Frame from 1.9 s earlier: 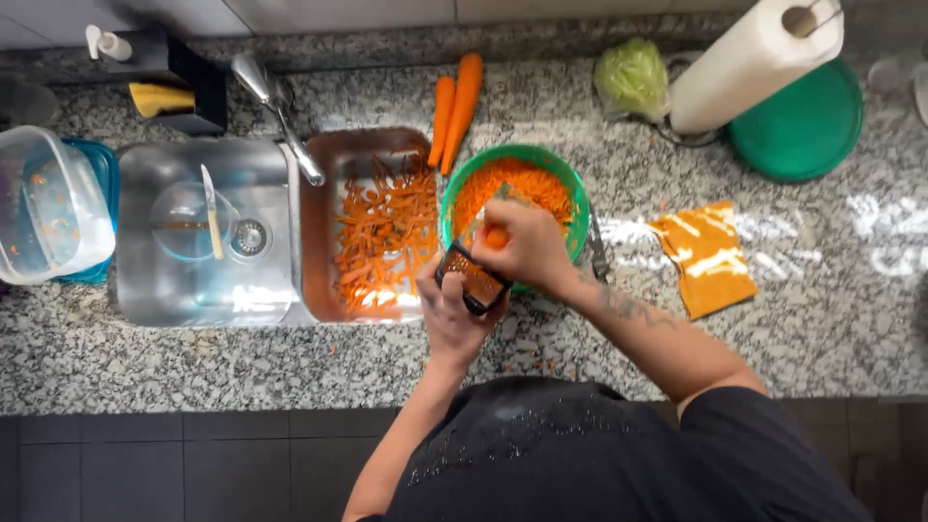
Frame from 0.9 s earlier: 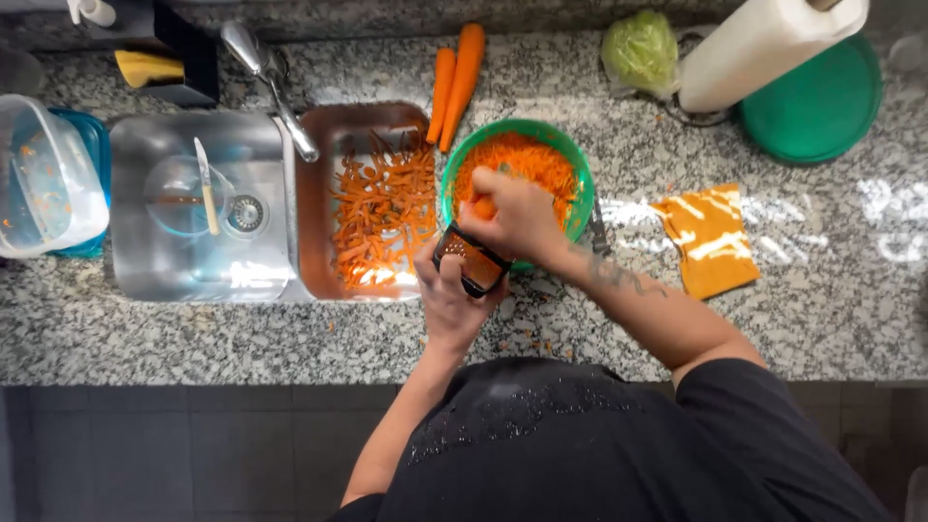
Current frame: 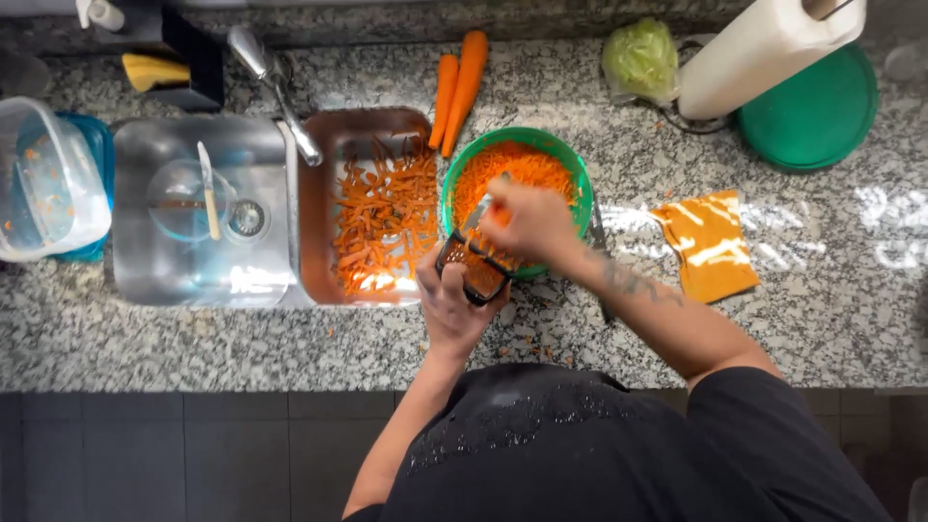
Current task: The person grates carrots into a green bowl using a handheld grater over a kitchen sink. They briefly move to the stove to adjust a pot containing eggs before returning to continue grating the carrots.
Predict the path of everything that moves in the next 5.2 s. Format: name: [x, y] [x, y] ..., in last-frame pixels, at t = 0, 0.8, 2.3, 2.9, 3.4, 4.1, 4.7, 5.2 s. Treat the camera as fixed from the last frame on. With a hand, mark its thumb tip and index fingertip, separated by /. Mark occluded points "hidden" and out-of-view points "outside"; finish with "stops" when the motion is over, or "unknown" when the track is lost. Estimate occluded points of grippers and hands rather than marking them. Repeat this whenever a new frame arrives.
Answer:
short carrot stub: [499, 215] [505, 204] [518, 186] [504, 206] [509, 192] [491, 209] [504, 209] [515, 209]
right hand: [484, 223]/[500, 214] [491, 207]/[506, 198] [508, 192]/[516, 177] [495, 208]/[500, 195] [501, 199]/[510, 187] [486, 208]/[495, 196] [492, 213]/[492, 197] [509, 192]/[517, 174]

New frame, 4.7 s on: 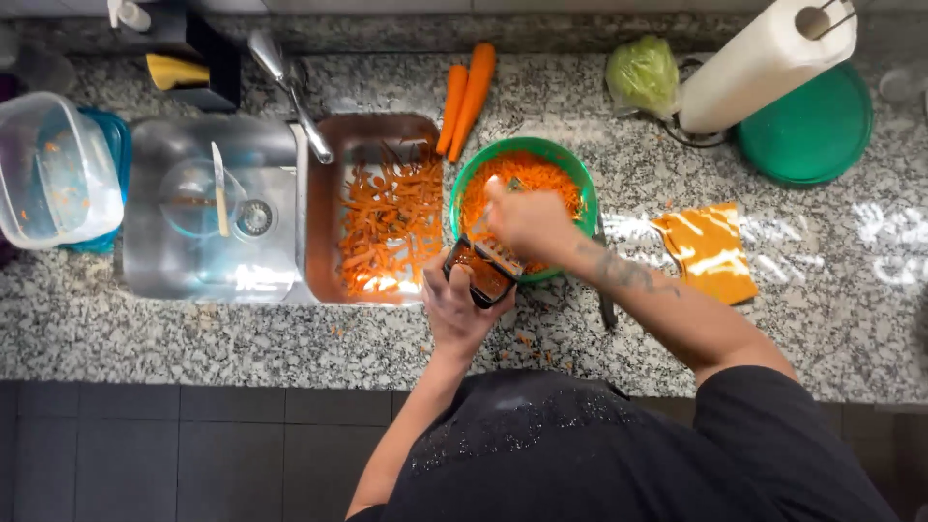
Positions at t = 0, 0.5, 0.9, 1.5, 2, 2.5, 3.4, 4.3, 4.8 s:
right hand: [495, 213]/[496, 199] [512, 195]/[520, 177] [530, 204]/[526, 196] [500, 227]/[523, 231] [512, 202]/[536, 217] [490, 234]/[515, 242] [493, 234]/[518, 243] [494, 216]/[517, 225] [512, 220]/[518, 210]

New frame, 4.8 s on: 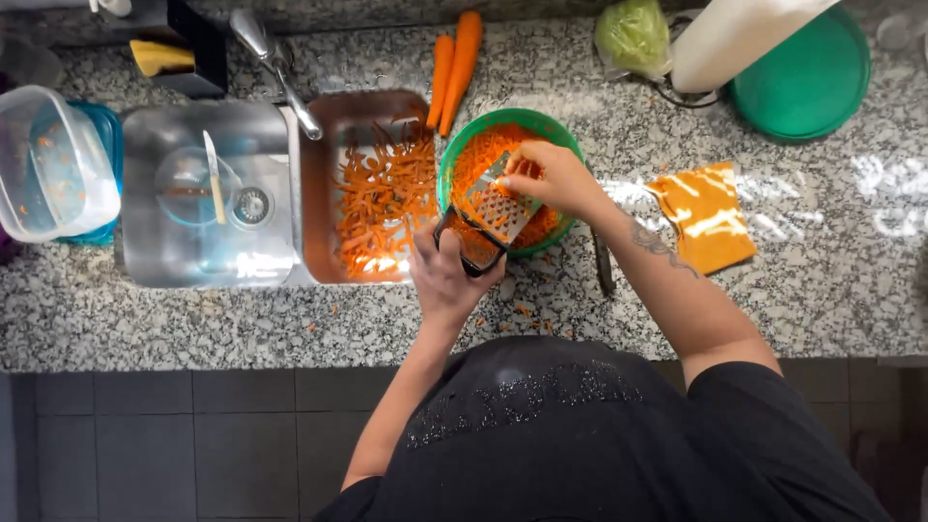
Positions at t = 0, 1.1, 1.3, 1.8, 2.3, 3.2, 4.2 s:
short carrot stub: [513, 175] [525, 177] [534, 176] [506, 206] [496, 211] [497, 198] hidden
right hand: [503, 184]/[510, 174] [519, 178]/[520, 163] [524, 179]/[526, 166] [498, 205]/[507, 213] [487, 206]/[497, 201] [490, 204]/[501, 203] [481, 203]/[497, 208]

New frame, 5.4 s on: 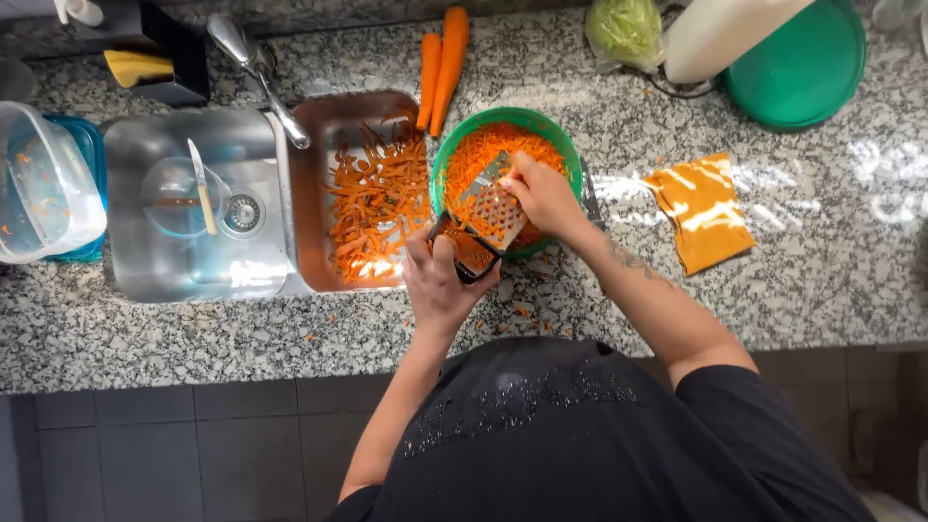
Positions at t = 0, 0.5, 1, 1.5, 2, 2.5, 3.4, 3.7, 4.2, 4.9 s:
metal box grater with black handle: [480, 220] [480, 221] [479, 217] [487, 215] [479, 224] [496, 201] [470, 209] [452, 194] [462, 223] [444, 230]
short carrot stub: [512, 177] [502, 186] [521, 178] [541, 169] [389, 130] hidden hidden hidden hidden hidden
left hand: [492, 262]/[451, 258] [495, 260]/[453, 257] [491, 258]/[449, 254] [495, 262]/[448, 257] [494, 266]/[450, 254] [505, 250]/[466, 210] [482, 254]/[438, 221] [468, 240]/[413, 210] [476, 250]/[431, 228] [452, 260]/[409, 228]
right hand: [502, 186]/[512, 183] [491, 197]/[501, 198] [496, 192]/[501, 193] [533, 169]/[532, 166] [474, 145]/[450, 129] [489, 216]/[474, 196] [553, 193]/[536, 173] [469, 232]/[472, 231] [548, 209]/[530, 190] [528, 289]/[531, 260]

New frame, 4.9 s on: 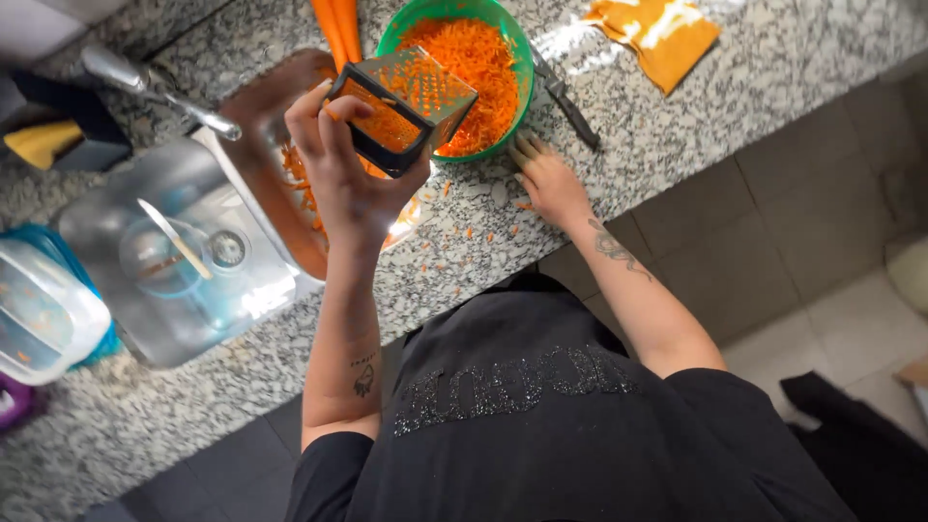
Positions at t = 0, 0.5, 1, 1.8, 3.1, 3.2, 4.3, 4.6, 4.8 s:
metal box grater with black handle: [402, 112] [349, 130] [351, 120] [367, 128] [376, 132] [376, 132] [350, 129] [300, 87] [316, 62]
left hand: [425, 144]/[366, 123] [372, 167]/[309, 134] [369, 160]/[310, 126] [386, 164]/[330, 128] [394, 166]/[337, 136] [391, 166]/[338, 133] [374, 167]/[303, 141] [338, 138]/[244, 124] [355, 114]/[270, 108]
right hand: [519, 175]/[509, 146] [528, 210]/[543, 188] [415, 198]/[410, 179] [416, 253]/[410, 230] [482, 218]/[480, 197] [467, 234]/[464, 212] [502, 232]/[497, 233] [467, 95]/[461, 80] [486, 94]/[455, 72]

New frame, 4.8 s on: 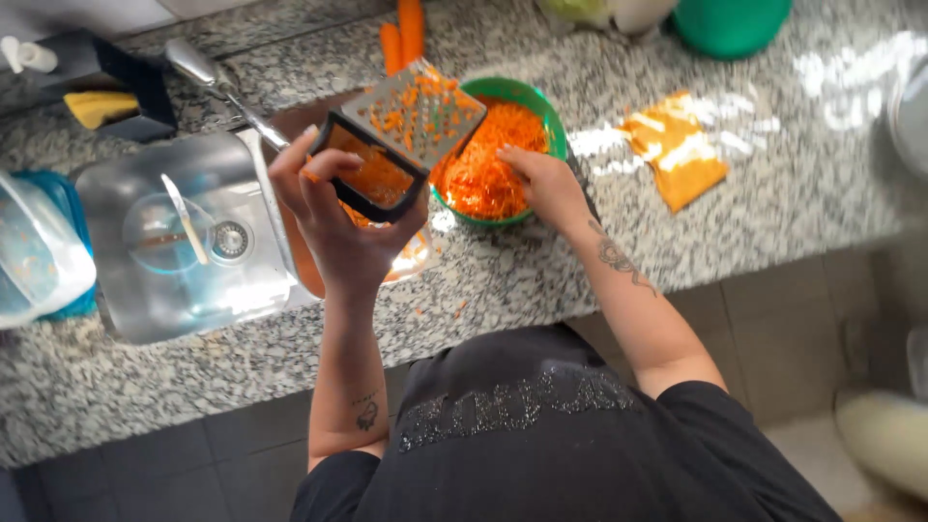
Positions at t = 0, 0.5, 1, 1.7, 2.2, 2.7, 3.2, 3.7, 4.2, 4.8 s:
metal box grater with black handle: [399, 138] [454, 141] [444, 146] [467, 156] [456, 158] [464, 166] [481, 176] [480, 172] [472, 181] [480, 180]
slender peeled carrot: [392, 49] [392, 49] [392, 49] [393, 68] [377, 106] [490, 56] [529, 122] [533, 94] [504, 118] [512, 116]
left hand: [416, 183]/[351, 167] [469, 184]/[420, 171] [460, 193]/[406, 177] [484, 208]/[434, 186] [475, 209]/[421, 187] [487, 216]/[410, 183] [499, 213]/[455, 207] [491, 214]/[448, 213] [491, 213]/[451, 197] [498, 215]/[457, 212]
right hand: [520, 176]/[498, 150] [546, 163]/[518, 151] [541, 163]/[507, 156] [409, 55]/[379, 36] [388, 76]/[373, 90] [515, 35]/[512, 16] [503, 133]/[541, 74] [509, 101]/[543, 55] [484, 136]/[507, 88] [484, 134]/[514, 80]

